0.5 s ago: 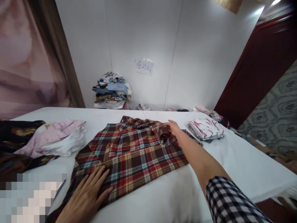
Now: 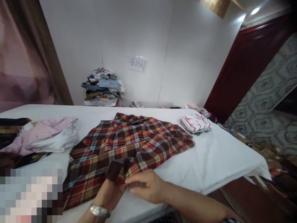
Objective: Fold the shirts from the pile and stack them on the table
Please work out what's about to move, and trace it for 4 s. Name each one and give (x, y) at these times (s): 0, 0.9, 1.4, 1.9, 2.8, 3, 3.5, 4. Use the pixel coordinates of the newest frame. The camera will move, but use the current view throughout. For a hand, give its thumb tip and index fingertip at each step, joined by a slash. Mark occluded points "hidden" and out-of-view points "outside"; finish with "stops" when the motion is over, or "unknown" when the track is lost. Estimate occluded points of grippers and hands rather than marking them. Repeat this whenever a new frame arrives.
red and brown plaid shirt: (128, 147) (129, 148) (126, 146) (130, 147) (140, 149) (142, 148) (141, 146) (137, 146)
left hand: (122, 162)/(135, 159) (84, 158)/(88, 159) unknown
right hand: (129, 196)/(125, 181) (180, 145)/(179, 143) (189, 142)/(187, 140) (192, 142)/(191, 143) (155, 150)/(153, 143) stops

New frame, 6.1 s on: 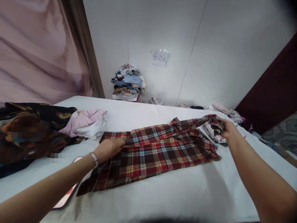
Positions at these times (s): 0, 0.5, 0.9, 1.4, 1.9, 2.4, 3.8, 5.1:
red and brown plaid shirt: (153, 151) (159, 152) (149, 156) (145, 155) (147, 155) (147, 154) (147, 152) (149, 150)
left hand: (122, 144)/(121, 146) (125, 160)/(124, 161) (124, 133)/(123, 131) (120, 132)/(116, 136) (125, 135)/(124, 132) (126, 142)/(129, 137) (129, 133)/(127, 131) (141, 143)/(141, 139)

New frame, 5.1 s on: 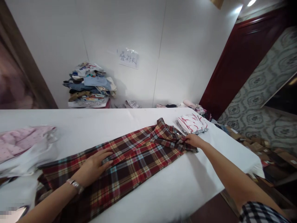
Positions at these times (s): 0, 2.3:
red and brown plaid shirt: (125, 164) (132, 166)
left hand: (112, 160)/(113, 154) (129, 147)/(127, 147)
right hand: (185, 142)/(184, 140) (163, 126)/(159, 127)

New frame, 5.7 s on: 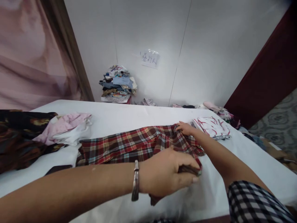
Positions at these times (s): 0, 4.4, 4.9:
red and brown plaid shirt: (142, 147) (135, 154) (138, 153)
right hand: (183, 132)/(176, 132) (176, 124)/(177, 125) (163, 134)/(165, 129)

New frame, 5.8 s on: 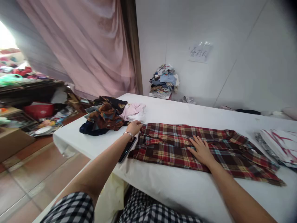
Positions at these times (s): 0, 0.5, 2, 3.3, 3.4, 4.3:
red and brown plaid shirt: (186, 147) (192, 148) (188, 146) (195, 150) (194, 151) (193, 148)
left hand: (142, 125)/(141, 124) (154, 132)/(150, 131) (171, 133)/(171, 134) (145, 148)/(147, 146) (140, 151)/(142, 148) (147, 136)/(145, 137)
right hand: (188, 147)/(189, 139) (190, 147)/(188, 139) (188, 142)/(189, 139) (193, 146)/(189, 142) (188, 149)/(185, 141) (186, 150)/(184, 144)

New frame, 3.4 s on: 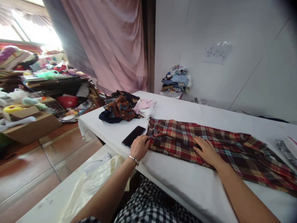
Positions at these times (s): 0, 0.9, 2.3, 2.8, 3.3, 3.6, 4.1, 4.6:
red and brown plaid shirt: (202, 147) (201, 145) (191, 144) (199, 144) (216, 149) (215, 148) (200, 146) (217, 148)
left hand: (149, 139)/(150, 138) (155, 128)/(153, 130) (149, 124)/(153, 119) (171, 119)/(173, 112) (193, 124)/(190, 118) (180, 128)/(176, 131) (170, 128)/(167, 128) (200, 121)/(194, 119)
right hand: (196, 145)/(193, 138) (194, 146)/(191, 140) (200, 142)/(199, 135) (201, 139)/(198, 135) (218, 136)/(213, 132) (188, 149)/(187, 138) (213, 137)/(209, 136) (219, 132)/(210, 128)

